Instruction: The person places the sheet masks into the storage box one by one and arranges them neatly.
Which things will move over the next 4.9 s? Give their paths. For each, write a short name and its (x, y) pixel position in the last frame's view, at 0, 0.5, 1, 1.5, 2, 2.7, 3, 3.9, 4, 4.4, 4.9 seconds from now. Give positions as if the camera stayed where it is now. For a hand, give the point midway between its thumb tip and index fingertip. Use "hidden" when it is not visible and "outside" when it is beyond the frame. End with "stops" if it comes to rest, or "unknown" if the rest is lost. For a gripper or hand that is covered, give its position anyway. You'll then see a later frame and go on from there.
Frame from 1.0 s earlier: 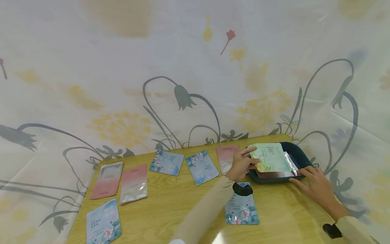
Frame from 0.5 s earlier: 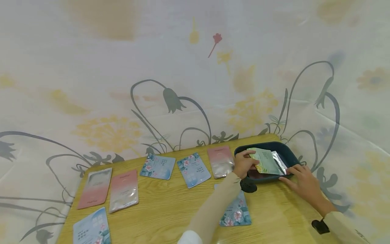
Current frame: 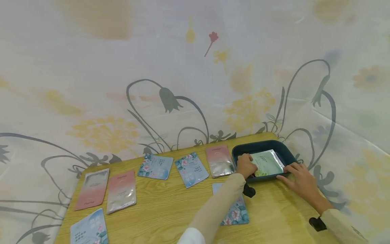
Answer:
blue floral sheet mask packet: (233, 208) (233, 208) (233, 208) (233, 208) (233, 208) (231, 204) (233, 206) (226, 212) (225, 212) (220, 205) (218, 195)
left hand: (255, 163) (256, 163) (251, 162) (235, 168) (229, 177) (229, 190) (230, 193) (221, 196) (220, 196) (213, 191) (210, 184)

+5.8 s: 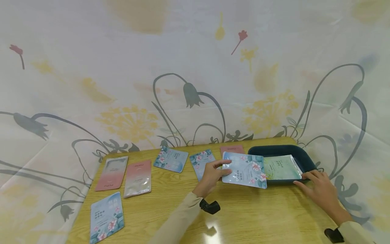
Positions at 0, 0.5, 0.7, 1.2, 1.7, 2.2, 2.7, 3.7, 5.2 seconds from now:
blue floral sheet mask packet: (244, 169) (251, 163) (255, 163) (268, 159) (277, 160) (280, 165) (282, 167) (283, 168) (279, 168)
left hand: (233, 165) (241, 160) (244, 159) (258, 154) (271, 155) (273, 162) (271, 165) (270, 171) (236, 153)

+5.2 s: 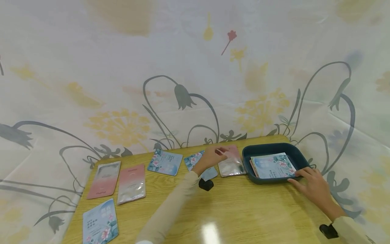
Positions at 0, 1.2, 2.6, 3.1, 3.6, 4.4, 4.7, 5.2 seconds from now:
blue floral sheet mask packet: (200, 166) (202, 168) (199, 168) (200, 168) (202, 166) (220, 162) (228, 161) (242, 158)
left hand: (230, 154) (197, 155) (193, 165) (193, 164) (193, 164) (210, 161) (217, 158) (232, 156)

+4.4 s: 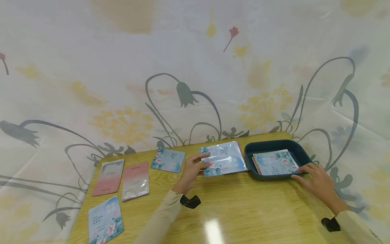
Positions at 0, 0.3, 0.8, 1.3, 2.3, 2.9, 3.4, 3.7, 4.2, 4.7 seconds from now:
blue floral sheet mask packet: (222, 159) (230, 158) (244, 155) (256, 156) (267, 156) (269, 157) (272, 159) (276, 161) stops
left hand: (212, 158) (219, 155) (234, 153) (246, 153) (260, 152) (266, 152) (264, 156) (264, 158) (261, 166) (260, 159)

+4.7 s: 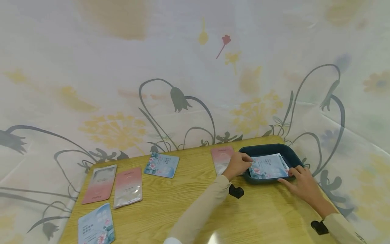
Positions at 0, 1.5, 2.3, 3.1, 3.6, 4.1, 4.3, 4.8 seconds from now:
pink and silver sheet mask packet: (222, 159) (226, 162) (228, 165) (224, 166) (222, 166) (221, 163) (222, 162) (223, 157)
left hand: (253, 163) (221, 169) (220, 167) (217, 168) (211, 166) (209, 162) (207, 161) (208, 155)

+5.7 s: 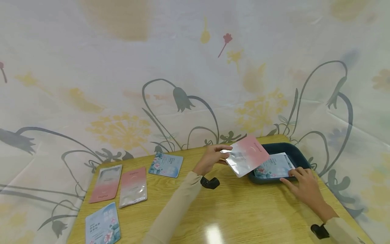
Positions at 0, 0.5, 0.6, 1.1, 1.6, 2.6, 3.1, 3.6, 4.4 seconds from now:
pink and silver sheet mask packet: (247, 156) (255, 158) (255, 158) (264, 160) (270, 162) (273, 164) stops
left hand: (232, 151) (242, 151) (244, 151) (252, 151) (258, 153) (255, 158) (259, 160) (254, 158) (231, 158)

